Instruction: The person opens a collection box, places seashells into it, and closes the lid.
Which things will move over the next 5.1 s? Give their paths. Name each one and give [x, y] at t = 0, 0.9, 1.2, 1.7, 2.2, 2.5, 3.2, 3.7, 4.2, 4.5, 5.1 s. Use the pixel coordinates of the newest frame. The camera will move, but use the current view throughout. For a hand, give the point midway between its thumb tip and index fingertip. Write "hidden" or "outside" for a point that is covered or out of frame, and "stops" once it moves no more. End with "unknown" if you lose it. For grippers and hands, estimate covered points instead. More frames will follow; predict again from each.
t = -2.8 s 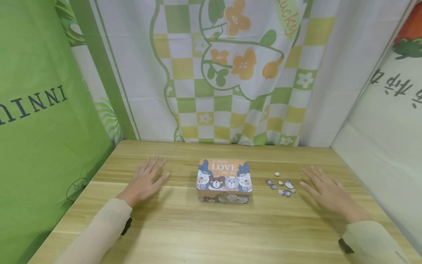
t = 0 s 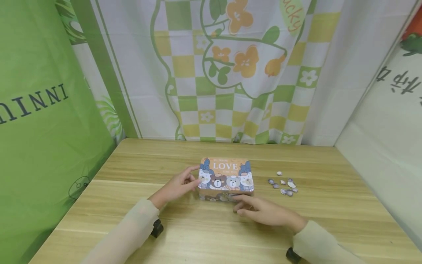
left hand: [204, 172] [204, 173] [204, 173] [204, 170] [203, 174] [203, 173] [204, 168] [204, 163] [203, 153] [204, 149] [203, 145]
right hand: [236, 203] [229, 203] [228, 203] [228, 199] [228, 196] [231, 195] [252, 184] [257, 170] [255, 159] [255, 155] [254, 151]

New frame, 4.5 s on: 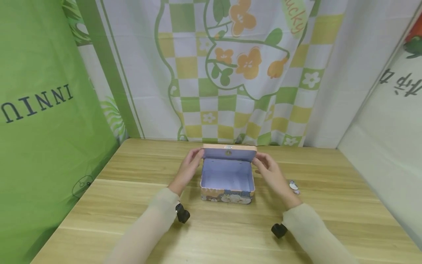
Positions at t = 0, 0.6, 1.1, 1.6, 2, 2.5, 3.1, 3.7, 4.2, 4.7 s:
left hand: [206, 149] [205, 145] [206, 144] [211, 148] [210, 149] [209, 150] [209, 164] [212, 173] stops
right hand: [257, 156] [256, 152] [254, 151] [252, 154] [251, 156] [251, 158] [258, 161] [262, 162] [270, 172] [280, 186]

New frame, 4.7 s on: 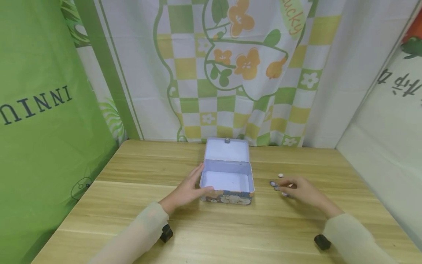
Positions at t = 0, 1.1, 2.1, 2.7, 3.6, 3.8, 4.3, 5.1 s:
small pale purple seashell: [284, 194] [285, 193] [277, 179] [259, 172] [221, 170] [216, 170] [210, 177] [208, 185]
right hand: [280, 186] [283, 192] [278, 178] [260, 171] [224, 169] [218, 170] [211, 176] [213, 176]

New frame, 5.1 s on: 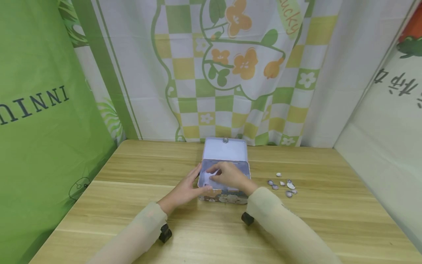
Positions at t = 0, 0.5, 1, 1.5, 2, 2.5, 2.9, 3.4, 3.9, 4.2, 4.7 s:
small purple seashell: [270, 183] [270, 183] [270, 183] [270, 183] [270, 183] [269, 183] [270, 183] [270, 180] [267, 173] [264, 172] [249, 170]
right hand: [211, 175] [222, 172] [242, 170] [260, 171] [269, 175] [269, 181] [269, 182] [270, 178] [267, 171] [263, 170] [250, 170]

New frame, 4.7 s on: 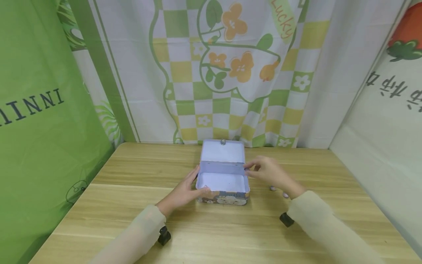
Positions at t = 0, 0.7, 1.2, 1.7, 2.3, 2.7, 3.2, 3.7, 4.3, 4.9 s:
small purple seashell: [247, 171] [218, 172] [208, 174] [206, 177] [207, 181] stops
right hand: [247, 171] [219, 172] [209, 174] [206, 177] [207, 177] [211, 176] [222, 175] [239, 176] [261, 178] [271, 185]

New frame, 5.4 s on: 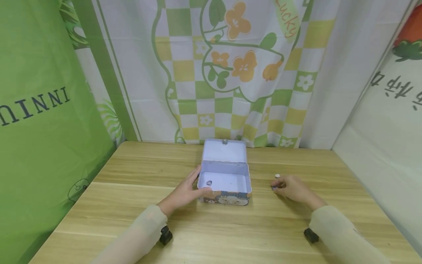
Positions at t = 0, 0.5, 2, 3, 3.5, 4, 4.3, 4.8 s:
small purple seashell: [274, 188] [274, 188] [255, 174] [222, 177] [216, 180] [214, 182] [214, 186] [215, 188]
right hand: [274, 188] [274, 187] [256, 175] [223, 177] [218, 180] [217, 182] [217, 181] [220, 178]

